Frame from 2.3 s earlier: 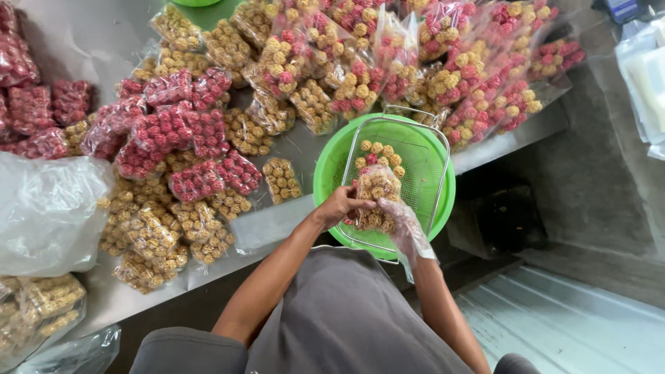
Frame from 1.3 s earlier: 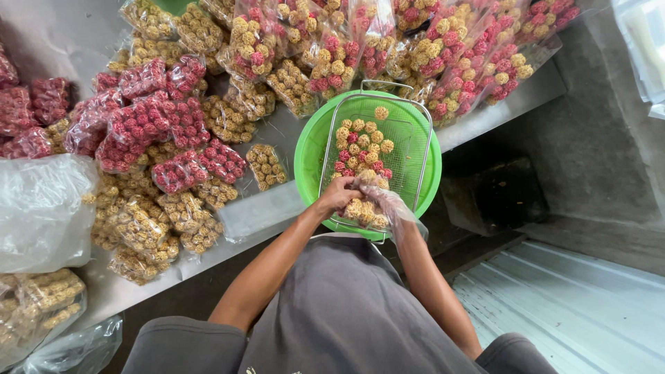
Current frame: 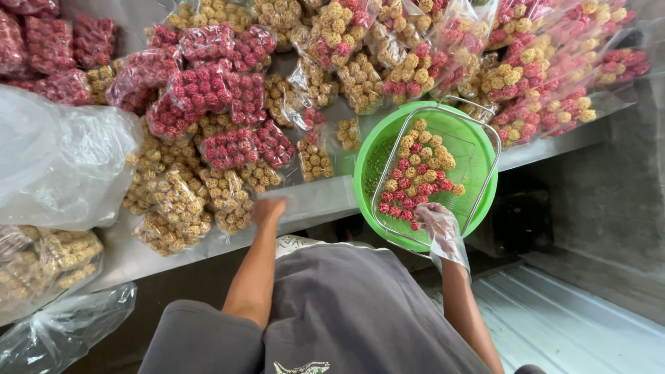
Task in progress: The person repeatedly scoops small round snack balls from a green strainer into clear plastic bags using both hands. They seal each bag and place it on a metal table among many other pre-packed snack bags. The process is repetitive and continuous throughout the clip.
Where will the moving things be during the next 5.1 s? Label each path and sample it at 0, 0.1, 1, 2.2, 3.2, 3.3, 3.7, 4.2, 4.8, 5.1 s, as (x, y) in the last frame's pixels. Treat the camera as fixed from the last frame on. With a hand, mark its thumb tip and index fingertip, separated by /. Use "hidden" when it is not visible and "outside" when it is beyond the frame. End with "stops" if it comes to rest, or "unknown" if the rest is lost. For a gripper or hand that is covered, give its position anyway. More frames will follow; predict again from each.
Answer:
clear plastic bag: hidden hidden (386, 207) (441, 201) (412, 143) (432, 158) (430, 148) (405, 159) (449, 162) (440, 167)
left hand: (289, 195)/(262, 201) (279, 209)/(245, 216) (336, 199)/(336, 182) (417, 198)/(421, 182) (408, 146)/(414, 136) (403, 164)/(419, 141) (382, 157)/(416, 122) (394, 172)/(424, 127) (414, 188)/(447, 138) (424, 209)/(471, 175)
right hand: (419, 210)/(420, 208) (420, 208)/(425, 206) (360, 191)/(360, 177) (444, 197)/(442, 187) (432, 191)/(432, 198) (441, 184)/(444, 183) (478, 163)/(467, 143) (415, 165)/(422, 144) (449, 171)/(457, 151) (429, 169)/(433, 152)

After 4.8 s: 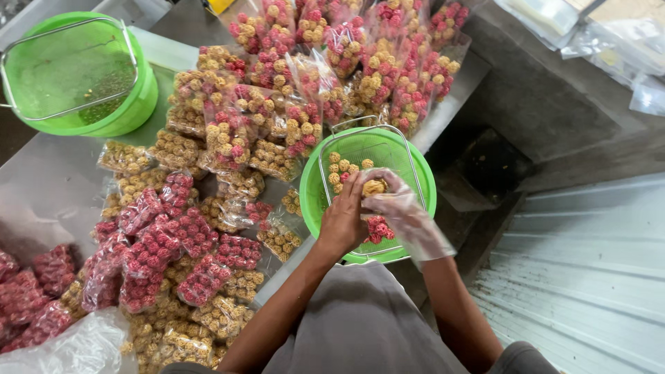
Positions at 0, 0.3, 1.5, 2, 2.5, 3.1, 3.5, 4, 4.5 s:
clear plastic bag: (370, 190) (367, 197) (361, 185) (363, 185) (345, 183) (357, 161) (360, 166) (365, 176) (365, 180)
left hand: (361, 223)/(360, 172) (378, 236)/(393, 190) (358, 212)/(347, 167) (360, 198)/(352, 158) (334, 205)/(344, 154) (350, 190)/(341, 140) (363, 196)/(349, 143) (345, 191)/(349, 159) (356, 201)/(347, 154)
right hand: (369, 199)/(367, 181) (358, 205)/(355, 189) (373, 223)/(373, 212) (358, 188)/(361, 166) (336, 191)/(335, 178) (353, 224)/(350, 194) (374, 203)/(374, 195) (399, 171)/(394, 169) (375, 247)/(377, 217)

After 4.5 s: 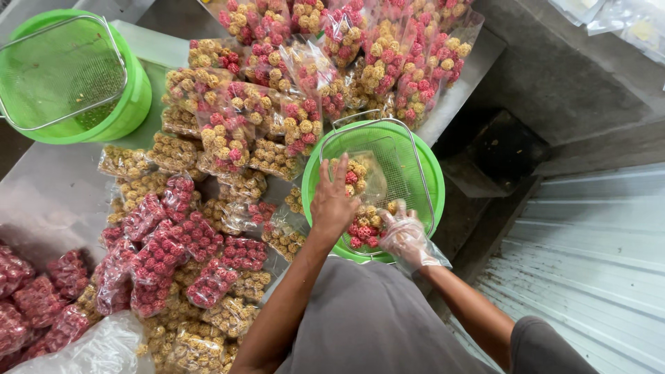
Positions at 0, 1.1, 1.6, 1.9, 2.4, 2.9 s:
handful of red and yellow snack balls: (368, 228) (368, 228) (368, 228) (368, 228) (354, 225) (404, 193)
left hand: (356, 199)/(342, 151) (343, 190)/(344, 154) (346, 184)/(340, 150) (351, 185)/(345, 147) (357, 188)/(352, 149) (352, 187)/(351, 149)
right hand: (379, 243)/(379, 211) (380, 162)/(377, 153) (374, 207)/(370, 198) (361, 245)/(356, 205) (364, 239)/(361, 208) (408, 191)/(403, 167)

